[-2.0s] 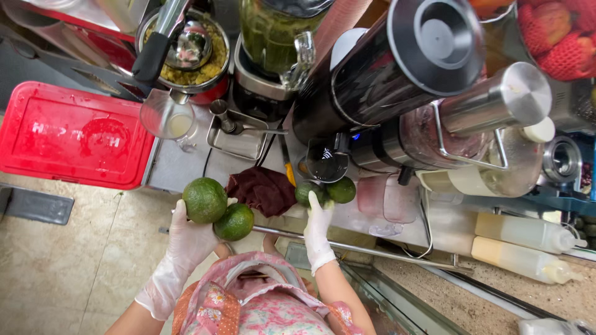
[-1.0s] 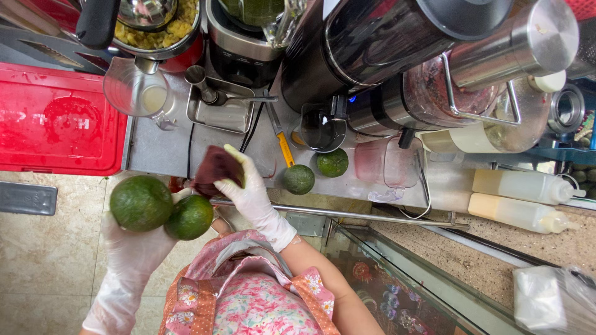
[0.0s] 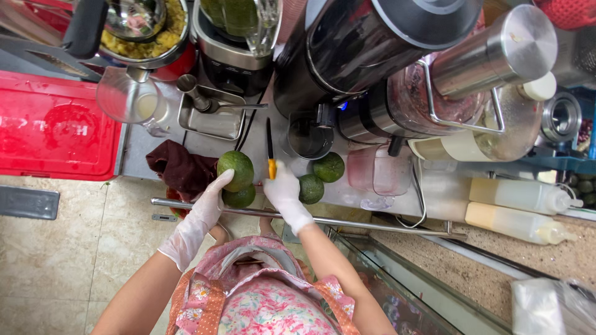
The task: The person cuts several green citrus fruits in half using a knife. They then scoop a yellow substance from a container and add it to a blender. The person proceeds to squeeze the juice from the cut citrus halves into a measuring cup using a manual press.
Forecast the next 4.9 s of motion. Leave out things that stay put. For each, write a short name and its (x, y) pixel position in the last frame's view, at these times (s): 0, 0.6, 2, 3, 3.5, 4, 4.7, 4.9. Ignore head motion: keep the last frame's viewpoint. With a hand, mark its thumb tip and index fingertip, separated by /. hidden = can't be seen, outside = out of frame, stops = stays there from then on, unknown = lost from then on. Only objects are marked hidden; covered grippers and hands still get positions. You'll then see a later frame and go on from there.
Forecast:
large green citrus fruit: (235, 170) (280, 206) (252, 149) stops
glossy green citrus fruit: (239, 194) (262, 221) (250, 188) (257, 188) (256, 189) (255, 183) (253, 185) (253, 187)
yellow-handled knife: (270, 154) (313, 193) (276, 180) hidden hidden (269, 192) (272, 193) (271, 202)
left hand: (228, 173)/(241, 170) (253, 217)/(274, 203) (257, 203)/(244, 168) (267, 191)/(249, 154) (265, 192)/(247, 156) (260, 190)/(243, 156) (259, 197)/(243, 171) (259, 199)/(242, 173)
right hand: (267, 180)/(277, 160) (281, 221)/(292, 182) (281, 203)/(285, 187) unknown

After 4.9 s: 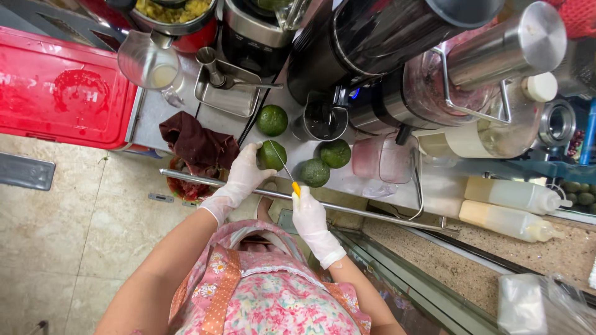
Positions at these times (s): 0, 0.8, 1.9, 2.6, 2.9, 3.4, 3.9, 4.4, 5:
large green citrus fruit: (272, 120) (272, 120) (272, 120) (264, 134) (261, 141) (261, 150) (264, 155) (267, 153) (268, 151)
glossy green citrus fruit: (271, 155) (272, 156) (276, 151) (294, 149) stops
yellow-handled knife: (288, 172) (283, 173) hidden (289, 171) (286, 170) (285, 165) (283, 165) (283, 165) (272, 156)
left hand: (274, 171)/(259, 144) (273, 174)/(260, 146) (280, 160)/(263, 134) (264, 130)/(277, 114) (256, 153)/(264, 118) (267, 168)/(256, 131) (265, 169)/(261, 138) stops
right hand: (293, 195)/(299, 192) (287, 192)/(294, 189) (278, 174)/(283, 176) (296, 194)/(296, 199) (289, 187)/(291, 187) (287, 181)/(290, 176) (285, 185)/(290, 182) (282, 192)/(287, 190) (271, 179)/(278, 181)

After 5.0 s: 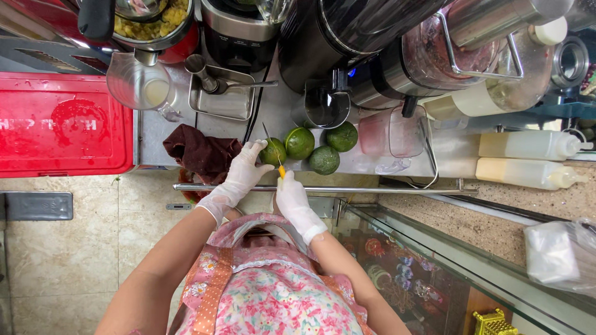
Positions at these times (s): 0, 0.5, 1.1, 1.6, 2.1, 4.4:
large green citrus fruit: (272, 153) (272, 152) (273, 153) (269, 136) (265, 120) (265, 120)
glossy green citrus fruit: (299, 143) (299, 143) (299, 143) (299, 143) (303, 150) (254, 147)
dull dark green citrus fruit: (324, 160) (324, 160) (324, 160) (324, 160) (324, 160) (307, 154)
yellow-handled knife: (277, 156) (277, 162) (301, 197) (286, 180) (336, 178) hidden
left hand: (270, 168)/(265, 144) (272, 167)/(265, 144) (278, 172)/(263, 135) (267, 142)/(280, 101) (299, 155)/(309, 137) (313, 161)/(302, 137)
right hand: (280, 180)/(287, 180) (280, 182)/(287, 180) (309, 218)/(314, 216) (296, 202)/(293, 197) (338, 204)/(335, 205) (309, 163)/(316, 156)

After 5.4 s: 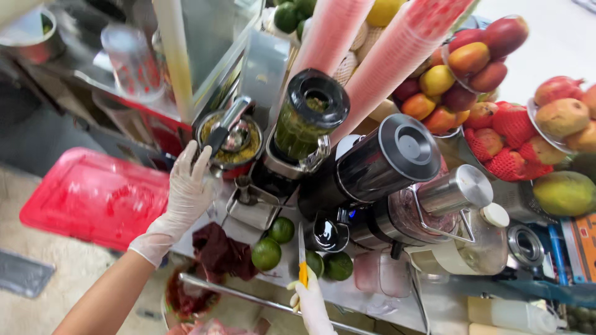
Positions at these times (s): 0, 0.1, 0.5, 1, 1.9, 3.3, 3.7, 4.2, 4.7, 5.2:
yellow-handled knife: (303, 256) (300, 250) (295, 231) hidden hidden (281, 251) stops
citrus press lever with black handle: (226, 126) (226, 120) (234, 92) (247, 72) (233, 61) stops
black reamer cone: hidden hidden (212, 129) (212, 129) (207, 125) (203, 111) (208, 125) (211, 187) (215, 214) (224, 220)
left hand: (211, 179)/(212, 151) (210, 161)/(217, 139) (239, 90)/(233, 63) (238, 68)/(230, 42) (175, 149)/(172, 133) (186, 144)/(184, 133) (190, 144)/(186, 134) (193, 135)/(189, 126) (195, 138)/(195, 131) (199, 142)/(204, 142)
right hand: (299, 282)/(304, 264) (293, 265)/(301, 249) (285, 243)/(299, 230) (272, 244)/(281, 233) (199, 134)/(224, 107) (194, 120)/(219, 99) (197, 136)/(222, 115) (195, 195)/(227, 174) (200, 221)/(233, 203) (209, 227)/(241, 211)

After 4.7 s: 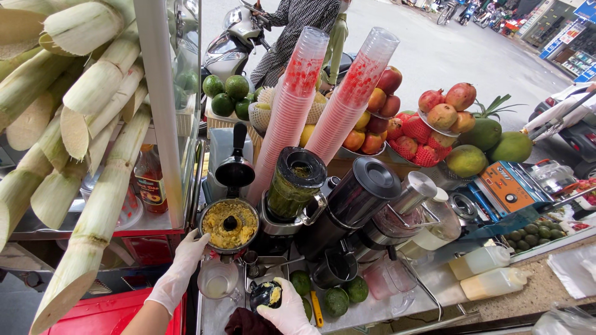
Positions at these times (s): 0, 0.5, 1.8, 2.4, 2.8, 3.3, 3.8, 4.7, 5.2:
black reamer cone: (266, 296) (272, 298) (278, 282) (275, 275) (269, 280) stops
round metal strainer bowl: (229, 225) (232, 224) (214, 272) outside outside outside outside outside outside
left hand: (209, 235)/(201, 229) (212, 237)/(213, 235) (188, 299)/(187, 289) outside outside outside outside outside outside
right hand: (260, 308)/(277, 278) (266, 310)/(283, 282) (270, 291)/(285, 268) (274, 288)/(284, 257) outside outside outside outside outside

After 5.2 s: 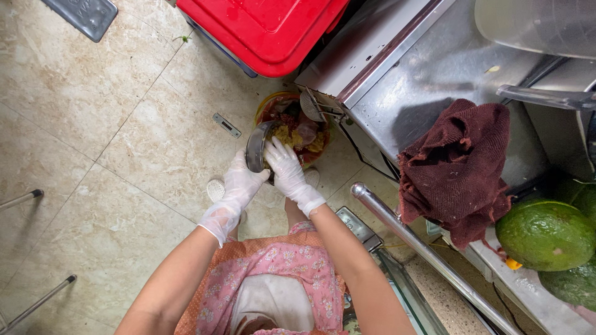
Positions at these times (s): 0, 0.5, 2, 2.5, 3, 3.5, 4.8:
round metal strainer bowl: (264, 149) (267, 153) (219, 200) hidden hidden hidden hidden
left hand: (268, 172)/(250, 150) (264, 171)/(243, 153) (182, 226)/(176, 189) unknown
right hand: (278, 166)/(266, 149) (289, 170)/(278, 153) (289, 186)/(297, 173) unknown

